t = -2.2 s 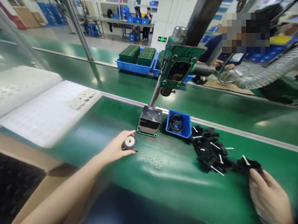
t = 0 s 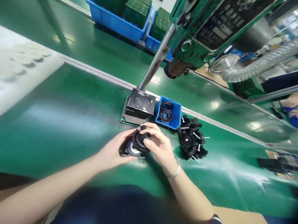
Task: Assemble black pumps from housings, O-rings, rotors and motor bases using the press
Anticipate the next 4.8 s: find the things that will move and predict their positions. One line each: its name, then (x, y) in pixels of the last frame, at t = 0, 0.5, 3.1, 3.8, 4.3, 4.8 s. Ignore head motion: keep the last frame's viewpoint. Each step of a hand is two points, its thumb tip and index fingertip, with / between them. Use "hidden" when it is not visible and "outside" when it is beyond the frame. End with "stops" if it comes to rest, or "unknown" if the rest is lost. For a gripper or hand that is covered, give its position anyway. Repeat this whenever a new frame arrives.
black motor base with white rotor: (131, 147) (129, 148) hidden (156, 94) stops
black pump housing with white shaft: (142, 139) (138, 146) hidden (161, 84) stops
right hand: (144, 142)/(141, 134) (139, 152)/(137, 142) (202, 148)/(199, 145) unknown

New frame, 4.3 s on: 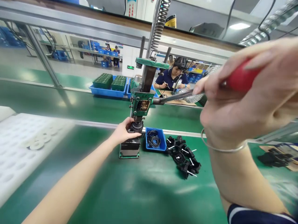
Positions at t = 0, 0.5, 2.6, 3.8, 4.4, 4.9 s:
press lever with red knob: (205, 88) (202, 94) (194, 105) (201, 112) (204, 88) (162, 118)
left hand: (140, 135)/(135, 124) (140, 135)/(135, 124) (136, 136)/(131, 124) (135, 137)/(132, 123) (134, 139)/(132, 124) (139, 136)/(134, 124)
right hand: (205, 33)/(178, 55) (293, 71)/(244, 85) (283, 91)/(217, 95) (287, 122)/(249, 116) (288, 100)/(253, 98) (188, 103)/(181, 96)

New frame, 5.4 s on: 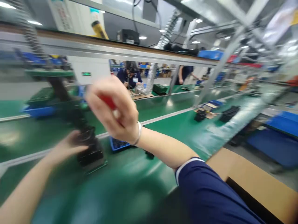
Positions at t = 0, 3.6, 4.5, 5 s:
left hand: (89, 144)/(86, 135) outside unknown
right hand: (91, 104)/(79, 98) outside outside outside

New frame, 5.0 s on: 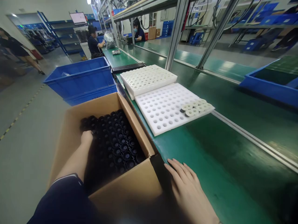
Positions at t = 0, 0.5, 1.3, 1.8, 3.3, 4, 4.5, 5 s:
bunch of four black motor bases: (89, 132) (99, 136) outside outside outside outside outside (211, 166)
left hand: (96, 133)/(93, 132) (100, 137)/(98, 136) outside/(233, 200) outside/(269, 218) outside/(276, 221) (247, 211)/(267, 222) outside (204, 184)/(226, 163)
right hand: (175, 180)/(165, 165) (174, 183)/(166, 169) outside outside outside outside outside (214, 182)/(229, 160)

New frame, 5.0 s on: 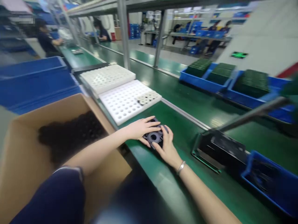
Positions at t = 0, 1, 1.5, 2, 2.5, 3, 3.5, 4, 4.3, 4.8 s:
bunch of four black motor bases: (154, 134) (148, 125) stops
bunch of four black motor bases: hidden (49, 130) (56, 127) (67, 123) (152, 159) (188, 187) (198, 181) (190, 175) (191, 177) (190, 174)
left hand: (150, 147)/(161, 128) (55, 124)/(51, 123) unknown
right hand: (154, 143)/(162, 126) (135, 154)/(127, 151) (136, 154)/(127, 150) (132, 155)/(126, 153) (176, 191)/(166, 189) (210, 219)/(192, 214) (200, 186)/(189, 181) (226, 201)/(219, 183) (206, 221)/(211, 215) (200, 216)/(203, 204)

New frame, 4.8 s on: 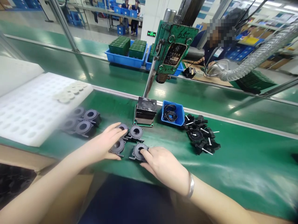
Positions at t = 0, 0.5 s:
left hand: (121, 157)/(129, 131) (117, 158)/(121, 126)
right hand: (143, 165)/(143, 155) (131, 164)/(132, 135)

